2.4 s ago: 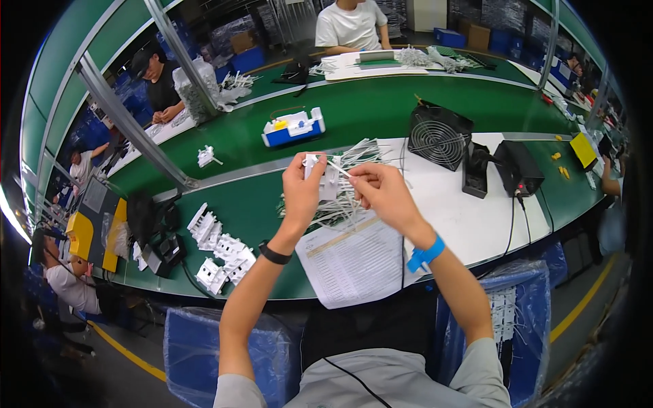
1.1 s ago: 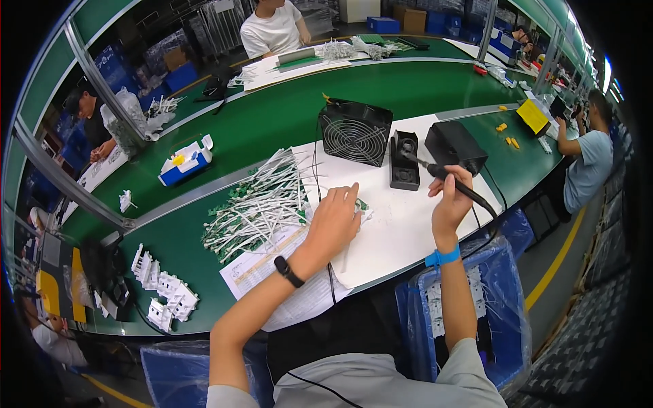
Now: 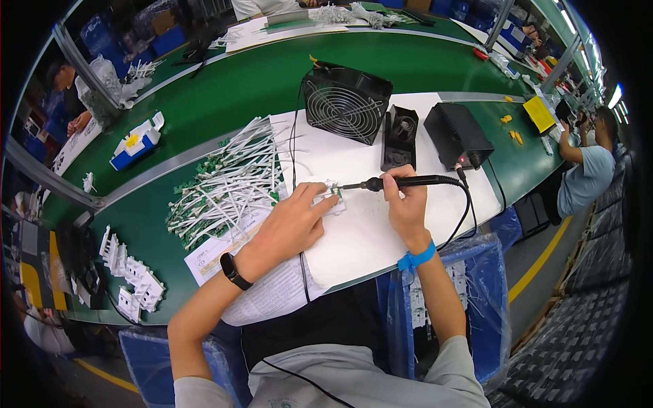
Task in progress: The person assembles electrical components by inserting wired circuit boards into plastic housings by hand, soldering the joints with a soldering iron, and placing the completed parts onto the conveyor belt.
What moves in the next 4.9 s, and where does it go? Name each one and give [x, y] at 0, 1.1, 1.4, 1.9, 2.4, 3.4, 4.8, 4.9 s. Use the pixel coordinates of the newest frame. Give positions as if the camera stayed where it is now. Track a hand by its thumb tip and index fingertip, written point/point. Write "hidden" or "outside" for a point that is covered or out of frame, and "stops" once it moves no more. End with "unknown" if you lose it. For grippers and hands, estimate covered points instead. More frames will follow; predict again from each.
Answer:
black soldering iron: [396, 183] [397, 179] [398, 181] [401, 191] [400, 193] [426, 184] [416, 186] [414, 187]
white plastic housing with wired board: [329, 198] [327, 198] [326, 198] [325, 196] [335, 192] [353, 184] [367, 190] [366, 191]
right hand: [381, 176]/[383, 178] [387, 173]/[386, 176] [387, 174]/[387, 178] [386, 186]/[386, 188] [385, 187]/[386, 190] [422, 174]/[420, 175] [406, 174]/[408, 181] [405, 174]/[407, 181]

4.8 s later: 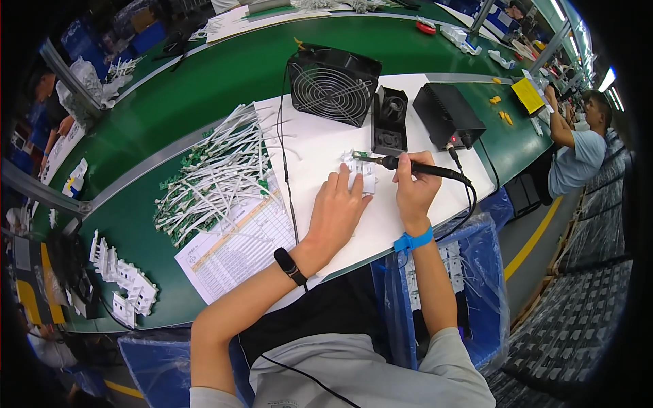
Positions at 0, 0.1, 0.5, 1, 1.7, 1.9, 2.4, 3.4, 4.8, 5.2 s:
black soldering iron: [410, 166] [409, 167] [412, 166] [428, 166] [425, 165] [426, 164] [454, 149] [416, 107] stops
white plastic housing with wired board: [359, 172] [358, 173] [359, 172] [361, 172] [358, 174] [357, 174] [355, 170] [233, 219] [47, 219] [47, 219]
white plastic housing: [96, 247] [96, 247] [96, 247] [96, 247] [96, 247] [96, 247] [96, 247] [96, 247] [76, 237] [65, 251]
right hand: [399, 154]/[401, 161] [398, 154]/[401, 161] [401, 153]/[402, 160] [428, 153]/[421, 157] [423, 151]/[417, 158] [424, 151]/[418, 158] [454, 133]/[447, 138] [410, 139]/[407, 135] [176, 183]/[172, 177] [165, 180]/[165, 178]

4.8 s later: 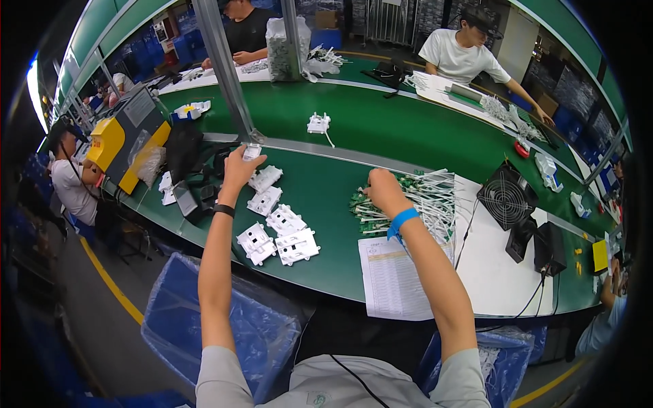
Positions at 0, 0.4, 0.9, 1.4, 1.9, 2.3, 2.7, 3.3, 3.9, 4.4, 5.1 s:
white plastic housing: [251, 153] [271, 156] [363, 188] [437, 207] [451, 239] [442, 257] [438, 256] [437, 263] [441, 262] [458, 238] [494, 235]
small green circuit board with white wire: hidden [373, 176] [425, 153] [422, 189] [420, 206] [423, 230] [425, 232] [424, 239] [431, 253] [448, 232] [484, 229]
left hand: [264, 159]/[247, 148] [263, 138]/[278, 139] [344, 168]/[347, 152] [404, 218]/[383, 170] [422, 252]/[414, 219] [419, 273]/[410, 257] [416, 273]/[404, 258] [418, 278]/[403, 258] [418, 276]/[417, 236] [439, 225]/[431, 225] [479, 228]/[474, 227]
right hand: [370, 187]/[370, 181] [370, 180]/[371, 179] [426, 146]/[427, 145] [427, 196]/[430, 190] [430, 226]/[427, 209] [427, 240]/[424, 228] [429, 242]/[428, 232] [428, 245]/[425, 241] [432, 258]/[428, 248] [459, 243]/[457, 238] [475, 253]/[475, 247]

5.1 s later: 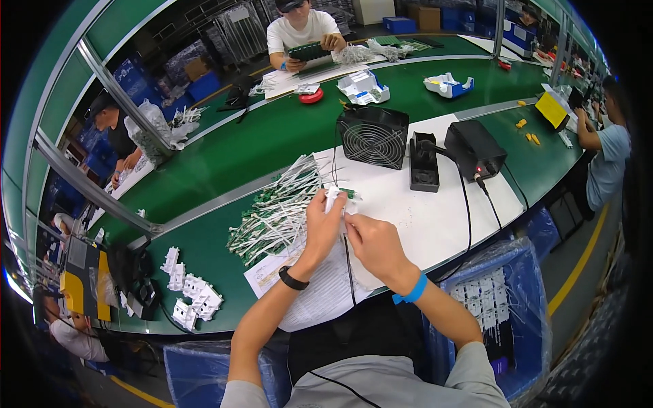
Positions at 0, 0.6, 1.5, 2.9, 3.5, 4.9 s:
black soldering iron: [441, 151] [437, 150] [444, 198] [435, 200] stops
white plastic housing: [341, 202] [376, 229] [383, 215] [384, 216] [381, 215] hidden
small green circuit board with white wire: [348, 194] [385, 217] [389, 211] [390, 212] [390, 213] hidden
left hand: [345, 195]/[341, 197] [384, 221]/[372, 202] [380, 233]/[387, 217] [378, 233]/[387, 217] [372, 231]/[382, 215] unknown
right hand: [348, 226]/[346, 219] [422, 153]/[428, 150] [439, 190]/[441, 195] [427, 199]/[431, 201] [436, 196]/[439, 199] [426, 203]/[429, 204]

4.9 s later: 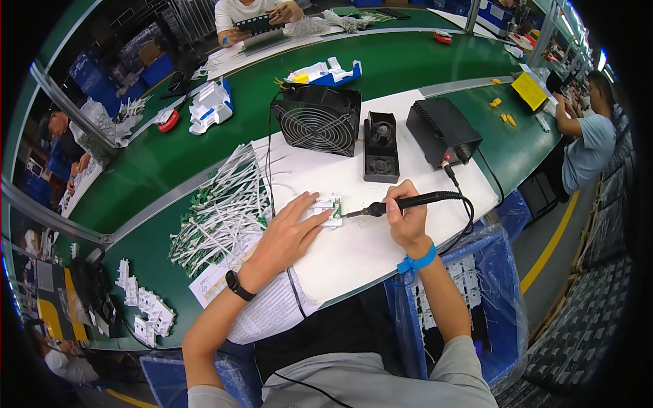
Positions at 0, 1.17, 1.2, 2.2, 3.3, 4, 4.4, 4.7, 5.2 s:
black soldering iron: [397, 204] [425, 184] [424, 184] [406, 195] [407, 195] [398, 198] stops
right hand: [383, 200]/[388, 201] [418, 174]/[416, 177] [418, 174]/[416, 178] [391, 189]/[396, 192] [395, 188]/[400, 191] [382, 194]/[386, 194] stops

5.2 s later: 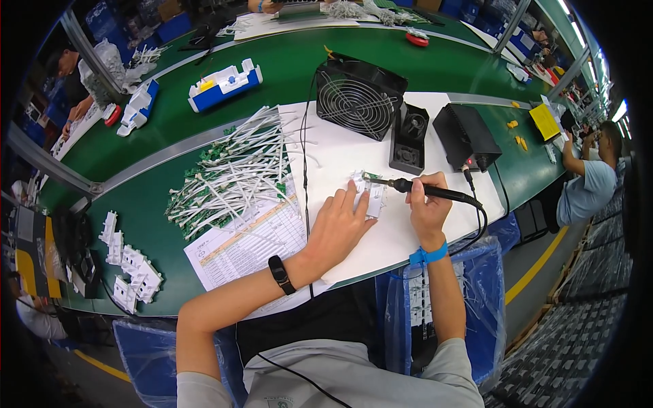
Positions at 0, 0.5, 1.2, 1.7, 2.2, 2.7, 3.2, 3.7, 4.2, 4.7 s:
black soldering iron: [421, 189] [462, 141] [433, 123] stops
white plastic housing: [367, 192] [366, 192] [367, 194] [234, 76] [187, 105] stops
white plastic housing: [147, 284] [147, 284] [147, 284] [147, 284] [147, 284] [144, 278] [143, 251] [147, 231] [191, 187] [228, 206]
small green circuit board with white wire: hidden hidden hidden hidden [231, 132] [226, 112] [148, 188] [182, 179] [220, 202] [247, 184]
right hand: [411, 180]/[415, 184] [449, 129]/[450, 135] [415, 122]/[422, 121] [389, 231]/[388, 216] [238, 139]/[235, 131] [225, 110]/[226, 106] [155, 187]/[150, 180] [187, 184]/[187, 185] [219, 209]/[221, 206] [250, 194]/[250, 187]

